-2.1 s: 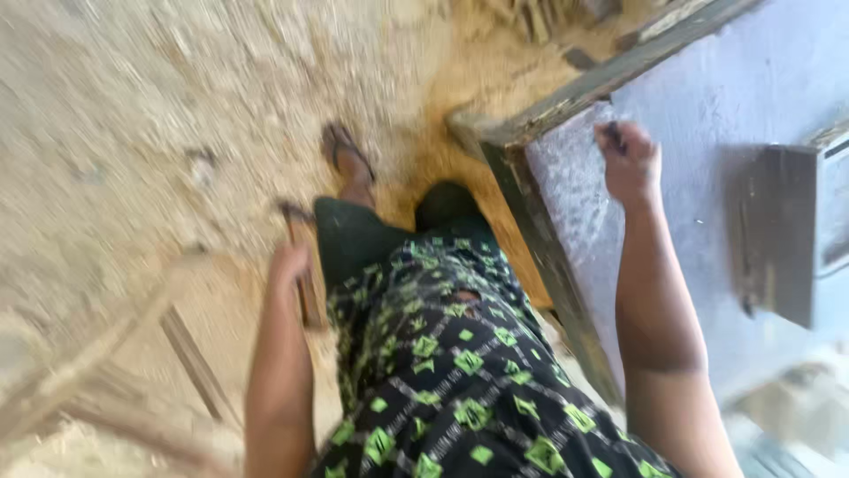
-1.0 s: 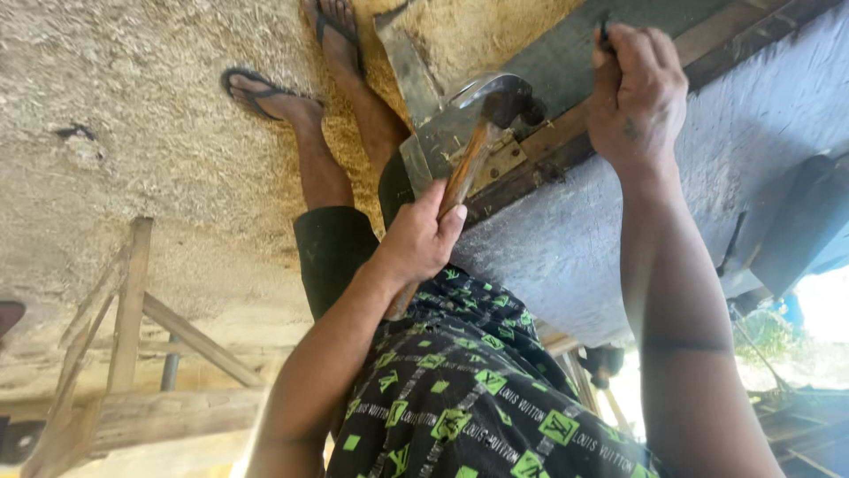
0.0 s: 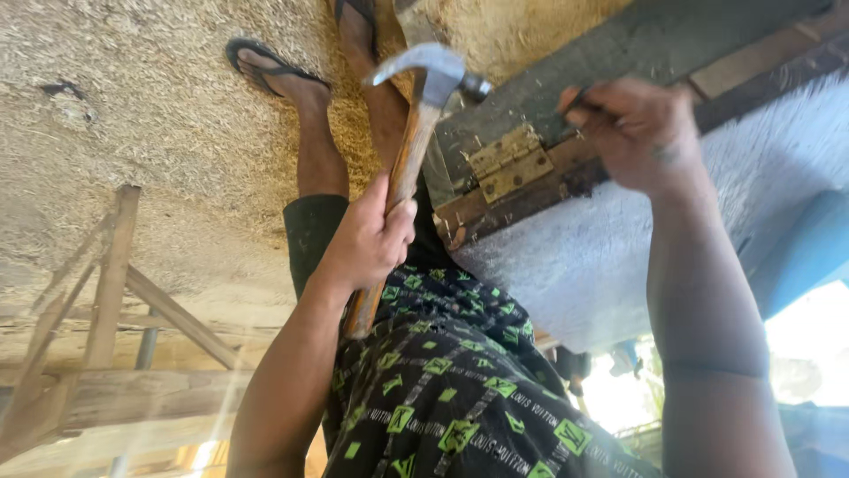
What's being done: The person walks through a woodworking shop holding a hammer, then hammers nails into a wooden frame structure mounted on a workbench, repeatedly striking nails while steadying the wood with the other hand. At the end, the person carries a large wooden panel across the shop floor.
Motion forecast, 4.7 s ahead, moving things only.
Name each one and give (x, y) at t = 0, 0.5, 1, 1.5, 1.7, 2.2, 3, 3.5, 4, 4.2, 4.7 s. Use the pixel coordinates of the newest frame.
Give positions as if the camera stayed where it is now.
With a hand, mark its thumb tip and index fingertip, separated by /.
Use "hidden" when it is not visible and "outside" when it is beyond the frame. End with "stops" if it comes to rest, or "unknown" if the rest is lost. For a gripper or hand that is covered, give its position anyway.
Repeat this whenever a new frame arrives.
claw hammer with wooden handle: (405, 173) (418, 179) (423, 187) (428, 187) (425, 181) (452, 196) (464, 185) (452, 180) (382, 251) (390, 283) (415, 299)
small dark metal punch: (584, 105) (543, 118) (546, 123) (552, 122) (552, 122) (560, 127) (557, 125) (555, 124) (582, 95) (645, 71) (661, 71)
left hand: (412, 205)/(415, 192) (424, 217)/(415, 198) (428, 234)/(417, 201) (430, 233)/(422, 205) (424, 232)/(413, 203) (443, 239)/(435, 211) (449, 231)/(439, 206) (445, 232)/(435, 207) (383, 265)/(399, 268) (385, 271)/(406, 276) (420, 268)/(436, 275)
right hand: (578, 108)/(578, 98) (553, 122)/(543, 113) (558, 125)/(545, 117) (567, 126)/(551, 118) (563, 126)/(555, 117) (573, 130)/(557, 122) (565, 125)/(557, 116) (573, 126)/(559, 120) (595, 103)/(588, 100) (649, 90)/(641, 88) (659, 80)/(656, 74)

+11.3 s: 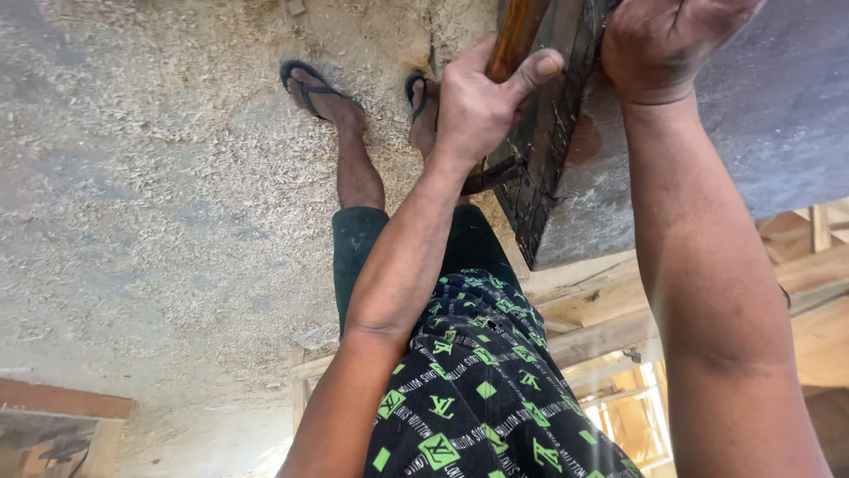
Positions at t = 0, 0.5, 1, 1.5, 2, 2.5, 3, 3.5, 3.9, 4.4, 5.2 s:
claw hammer with wooden handle: (501, 73) (290, 106) (371, 222) (426, 256) (436, 268) (492, 277) (513, 260) (516, 259) (524, 256) (515, 262) (518, 251)
small dark metal punch: hidden hidden hidden (502, 115) (492, 117) (508, 122) (510, 104) (512, 109) (515, 108) (515, 104) (502, 81)
left hand: (537, 72)/(523, 65) (313, 84)/(316, 92) (412, 270)/(397, 253) (457, 286)/(426, 262) (471, 295)/(440, 272) (525, 313)/(508, 279) (545, 295)/(535, 261) (555, 300)/(545, 266) (563, 295)/(552, 263) (552, 298)/(540, 266) (559, 289)/(545, 261)

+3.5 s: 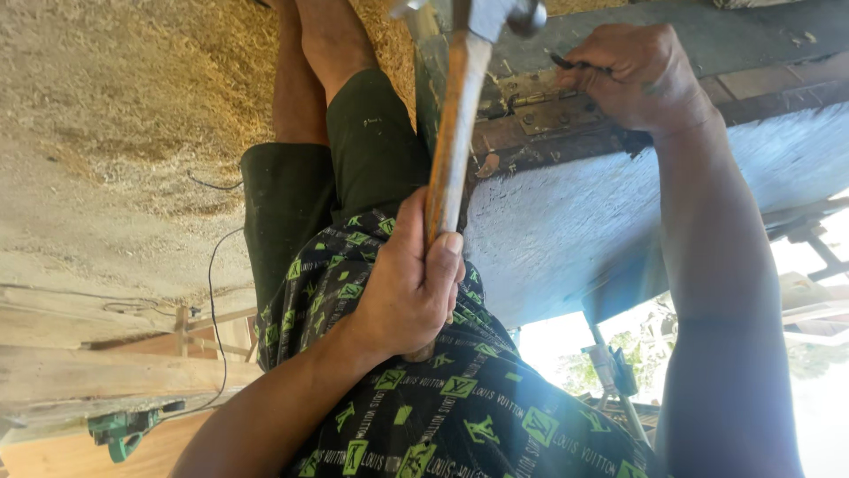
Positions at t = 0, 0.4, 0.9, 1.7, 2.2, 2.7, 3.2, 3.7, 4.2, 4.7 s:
claw hammer with wooden handle: (451, 153) (449, 160) (440, 154) (455, 149) (547, 121) (557, 95) (524, 86) (522, 50) (475, 22) (413, 7)
small dark metal punch: (573, 64) (578, 67) (584, 66) (618, 46) (732, 59) (727, 77) (734, 72) (732, 72) (589, 72) (561, 85)
left hand: (456, 240)/(452, 195) (456, 243)/(451, 201) (454, 235)/(447, 190) (453, 233)/(444, 190) (496, 211)/(486, 151) (542, 159)/(527, 114) (513, 149)/(502, 123) (502, 134)/(492, 103) (461, 118)/(453, 77) (406, 100)/(404, 63)
right hand: (569, 75)/(571, 72) (568, 81)/(575, 75) (577, 77)/(579, 70) (604, 54)/(611, 52) (721, 68)/(723, 66) (719, 63)/(722, 72) (724, 55)/(733, 63) (719, 61)/(724, 67) (586, 80)/(578, 64) (556, 98)/(551, 92)

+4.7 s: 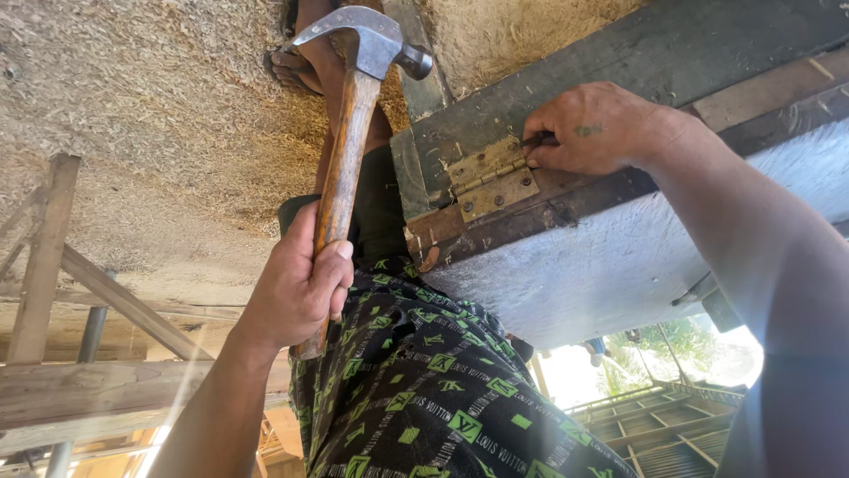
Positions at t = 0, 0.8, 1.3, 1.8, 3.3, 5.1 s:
claw hammer with wooden handle: (341, 175) (333, 268) (345, 269) (427, 240) (224, 181) (621, 81)
small dark metal punch: (539, 141) (548, 137) (539, 142) (577, 62) (540, 141) hidden
left hand: (344, 248)/(349, 210) (326, 317)/(351, 300) (345, 338)/(345, 291) (403, 302)/(403, 287) (274, 289)/(285, 273) (703, 43)/(597, 93)
right hand: (531, 160)/(535, 146) (540, 155)/(546, 143) (534, 156)/(538, 143) (564, 83)/(550, 70) (535, 159)/(535, 143) (745, 144)/(761, 115)

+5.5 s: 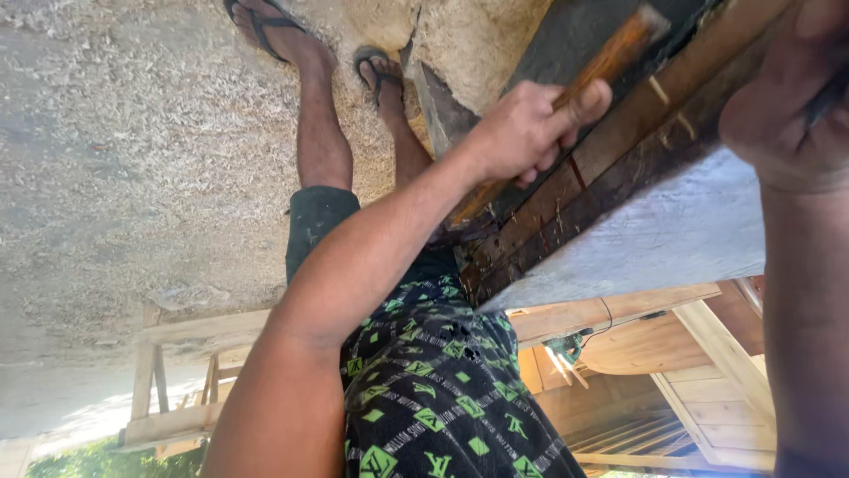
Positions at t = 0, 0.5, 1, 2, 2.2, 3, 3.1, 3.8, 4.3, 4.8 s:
claw hammer with wooden handle: (531, 146) (514, 129) (476, 105) (554, 148) (506, 146) (479, 40) (470, 36) outside (168, 343) outside
small dark metal punch: (823, 106) (821, 116) (794, 62) (804, 114) (808, 114) (779, 96) (764, 111) hidden hidden hidden
left hand: (583, 105)/(550, 150) (547, 89)/(539, 137) (500, 88)/(500, 108) (606, 135)/(578, 159) (528, 139)/(534, 158) outside/(510, 41) outside/(505, 25) outside (249, 371)/(234, 339) (235, 94)/outside
right hand: (798, 65)/(806, 11) (820, 62)/outside (791, 8)/outside (812, 52)/(813, 5) (808, 57)/(823, 2) (774, 30)/outside (783, 27)/outside (322, 187)/(296, 170) (400, 229)/(391, 220) unknown

